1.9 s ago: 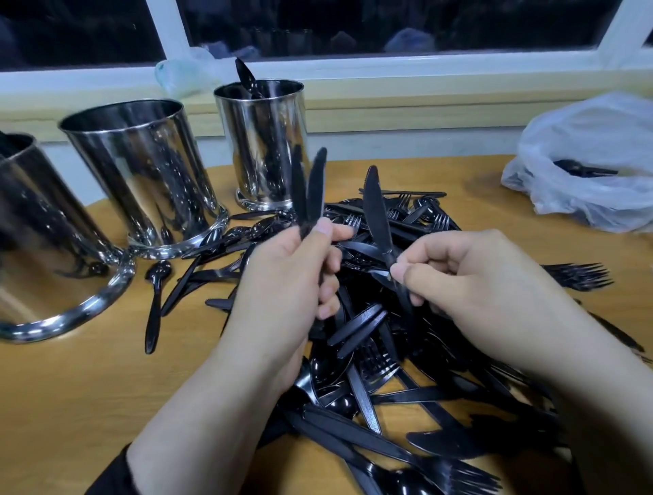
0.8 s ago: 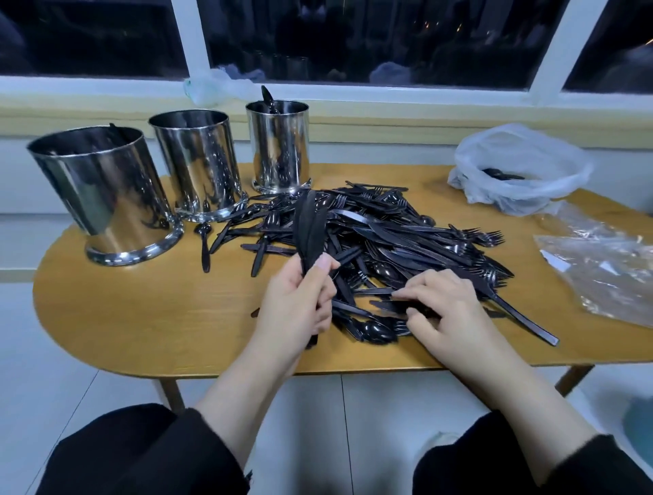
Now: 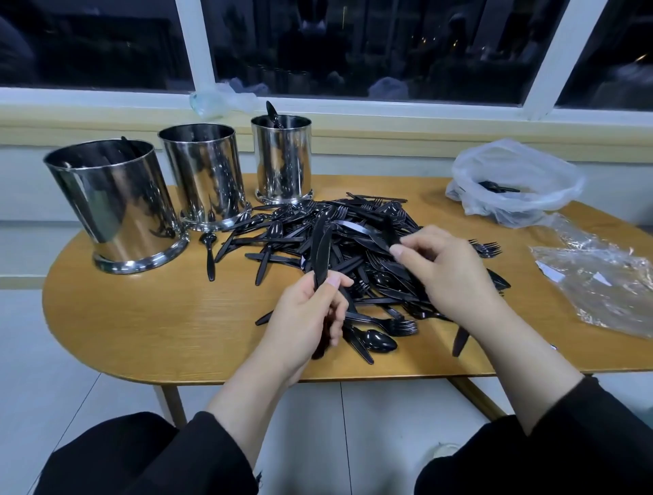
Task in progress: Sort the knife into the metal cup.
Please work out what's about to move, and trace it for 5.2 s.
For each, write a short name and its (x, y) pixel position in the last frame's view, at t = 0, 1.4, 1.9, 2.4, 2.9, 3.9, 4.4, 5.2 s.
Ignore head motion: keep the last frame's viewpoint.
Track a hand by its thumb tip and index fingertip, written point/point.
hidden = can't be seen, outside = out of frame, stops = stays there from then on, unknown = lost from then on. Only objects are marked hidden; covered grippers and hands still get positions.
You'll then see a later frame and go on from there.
bunch of black plastic knives: (321, 263) (298, 256) (324, 258) (328, 255) (341, 255) (334, 254) (323, 251) (319, 257)
black plastic fork: (375, 322) (374, 270) (365, 290) (351, 268) (365, 263) (359, 259) (349, 258) (334, 254)
black plastic knife: hidden hidden hidden (449, 314) (448, 310) (433, 243) (350, 257) (336, 270)
left hand: (335, 276)/(350, 284) (313, 262)/(316, 285) (334, 267)/(344, 283) (346, 271)/(349, 287) (357, 270)/(364, 263) (352, 268)/(361, 263) (333, 252)/(354, 262) (341, 257)/(355, 265)
right hand: (393, 245)/(395, 256) (378, 279)/(381, 277) (362, 291)/(352, 284) (447, 235)/(438, 241) (441, 315)/(434, 304) (460, 259)/(451, 265) (359, 276)/(355, 286) (431, 309)/(423, 296)

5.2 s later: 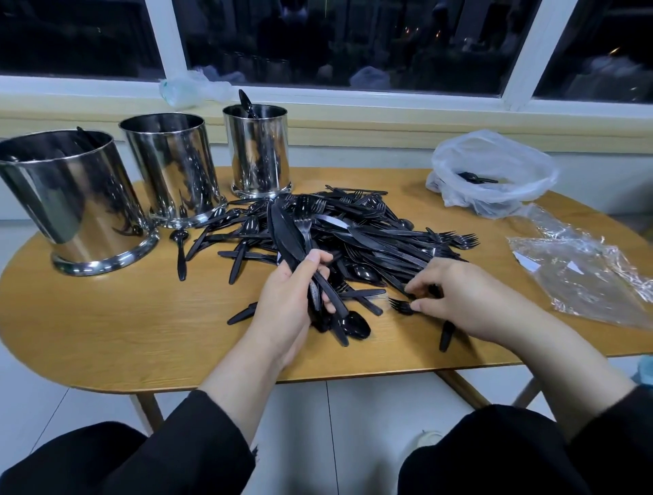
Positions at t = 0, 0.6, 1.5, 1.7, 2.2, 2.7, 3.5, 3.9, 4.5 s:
bunch of black plastic knives: (294, 253) (299, 251) (306, 250) (309, 254) (308, 249) (252, 218) (168, 180) (162, 182) (171, 187)
black plastic fork: (309, 250) (317, 251) (323, 255) (326, 253) (327, 250) (268, 221) (172, 82) hidden hidden
black plastic fork: (423, 308) (407, 309) (375, 256) (338, 265) (322, 242) (233, 200) (131, 67) hidden hidden
left hand: (316, 253)/(331, 261) (317, 257)/(337, 261) (321, 258)/(339, 263) (325, 259)/(345, 266) (320, 252)/(341, 262) (259, 217)/(277, 241) (163, 170)/(176, 192) (157, 173)/(162, 197) (183, 193)/(162, 217)
right hand: (410, 303)/(402, 290) (390, 307)/(381, 293) (378, 231)/(383, 256) (345, 232)/(346, 254) (326, 227)/(335, 224) (277, 186)/(276, 193) (174, 41)/(190, 58) (165, 82)/(180, 89) (129, 152)/(147, 162)

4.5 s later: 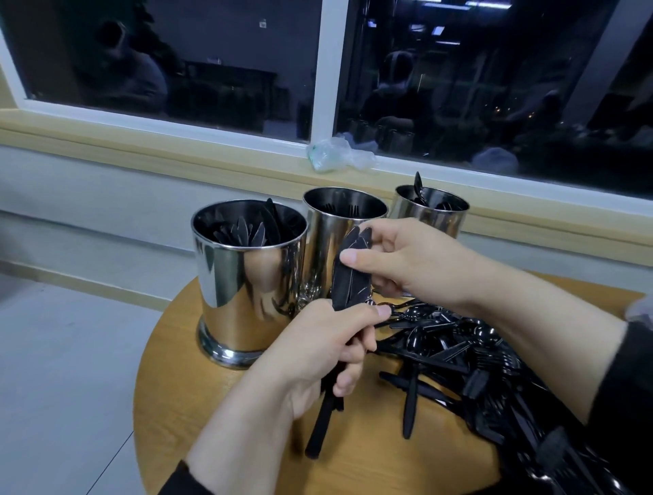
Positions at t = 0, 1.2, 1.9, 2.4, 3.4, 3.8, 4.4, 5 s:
bunch of black plastic knives: (352, 286) (342, 150) (245, 228) (245, 228) (245, 228) (245, 228) hidden hidden
left hand: (388, 313)/(366, 347) (332, 267)/(332, 297) (304, 256)/(315, 283) (316, 245)/(346, 250) (321, 272)/(336, 318) (496, 424)/(473, 445) outside/(551, 473) outside/(558, 492)
right hand: (343, 254)/(347, 262) (364, 86)/(363, 102) (336, 257)/(344, 295) (332, 374)/(346, 394) (398, 255)/(406, 294) (642, 484)/outside outside outside

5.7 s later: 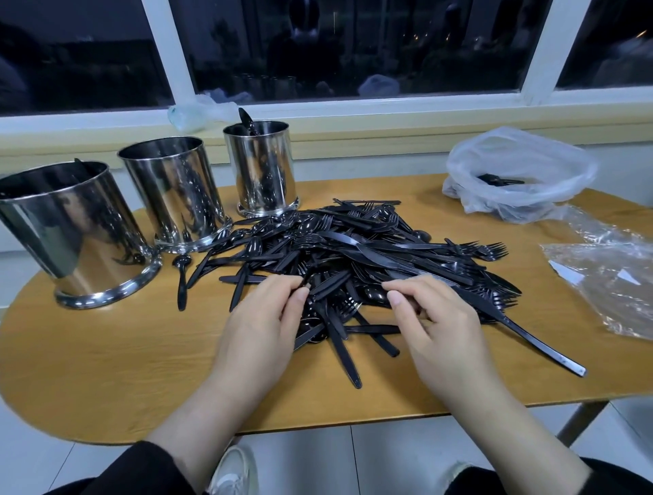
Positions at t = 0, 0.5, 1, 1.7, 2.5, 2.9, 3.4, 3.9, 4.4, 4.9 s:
black plastic spoon: hidden (358, 287) (365, 297) (369, 262) (312, 223) (314, 210) (326, 223) (320, 231) (294, 228) (297, 228)
black plastic knife: hidden hidden (466, 295) (408, 271) (328, 223) (329, 210) (341, 224) (339, 230) (311, 225) (314, 223)
black plastic knife: hidden hidden hidden hidden (396, 263) (392, 229) (352, 225) (346, 231) (318, 227) (322, 225)
left hand: (299, 286)/(302, 288) (356, 293)/(361, 295) (363, 303)/(369, 302) (372, 270)/(398, 270) (315, 226)/(335, 233) (321, 214)/(341, 219) (337, 226)/(347, 252) (331, 232)/(337, 263) (307, 233)/(312, 255) (311, 235)/(309, 259)
right hand: (395, 293)/(380, 288) (479, 304)/(472, 277) (475, 303)/(463, 283) (433, 241)/(434, 238) (380, 269)/(377, 264) (384, 209)/(385, 221) (365, 208)/(363, 212) (358, 215)/(357, 226) (373, 262)/(371, 252) (371, 254)/(377, 256)

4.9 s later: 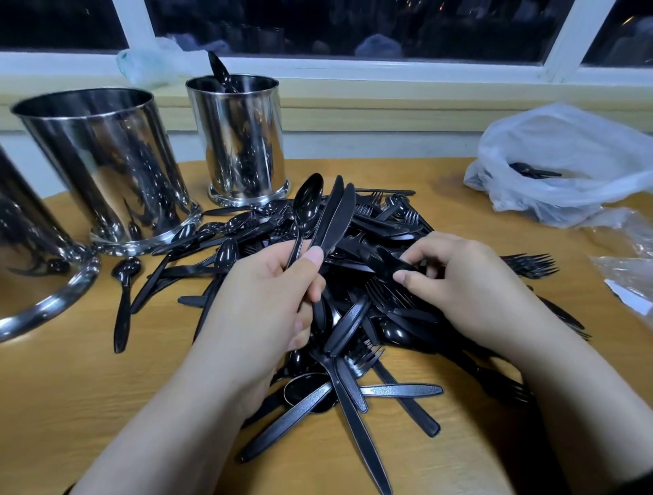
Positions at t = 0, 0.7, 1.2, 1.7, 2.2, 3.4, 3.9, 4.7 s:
black plastic spoon: (297, 243) (297, 241) (313, 244) (324, 232) (318, 246) outside outside (99, 272)
black plastic spoon: (123, 303) (123, 303) (123, 303) (123, 303) (123, 303) (121, 298) (139, 278) (100, 299)
black plastic knife: (321, 233) (317, 231) (333, 232) (342, 227) (340, 230) outside (29, 281) (122, 274)
pair of black plastic knives: (408, 276) (388, 252) (345, 253) (347, 258) (346, 254) (3, 279) (34, 280) (130, 273)
left hand: (315, 250)/(313, 289) (316, 251)/(336, 265) (330, 250)/(350, 283) (333, 244)/(346, 300) (328, 250)/(336, 303) outside/(17, 312) outside/(56, 299) (112, 269)/(158, 294)
right hand: (394, 273)/(403, 276) (392, 208)/(390, 213) (342, 229)/(348, 236) (349, 231)/(345, 240) (353, 221)/(348, 240) (114, 319)/(138, 316) (153, 297)/(178, 306) (111, 328)/(122, 363)

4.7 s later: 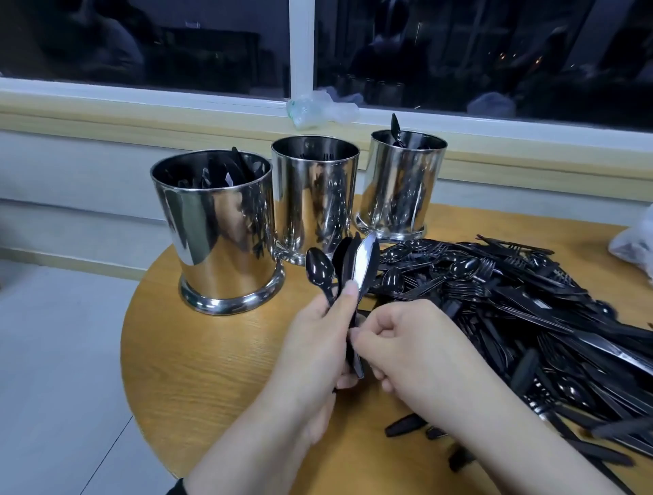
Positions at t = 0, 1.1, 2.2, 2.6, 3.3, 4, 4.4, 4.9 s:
black plastic spoon: (340, 281) (343, 288) (350, 273) (430, 111) (428, 113) (424, 144) stops
black plastic spoon: (332, 301) (330, 293) (346, 275) (427, 111) (425, 113) (422, 144) stops
black plastic knife: (355, 286) (362, 303) (376, 277) (349, 225) (360, 218) (413, 242) (450, 270) (455, 277)
black plastic knife: hidden hidden hidden (354, 225) (365, 218) (422, 242) (460, 273) (462, 280)
pair of black plastic knives: (361, 286) (371, 303) (383, 277) (357, 227) (368, 218) (425, 245) (464, 273) (469, 281)
left hand: (355, 281)/(375, 307) (352, 285)/(371, 283) (388, 279)/(395, 307) (359, 233)/(366, 258) (362, 222)/(379, 254) (415, 251)/(418, 281) (451, 284)/(452, 311) (458, 291)/(456, 315)
right hand: (350, 327)/(360, 356) (351, 250)/(359, 243) (347, 231)/(348, 234) (463, 62)/(458, 66) (440, 75)/(441, 76) (532, 261)/(528, 271) (534, 363)/(512, 350) (530, 365)/(497, 345)

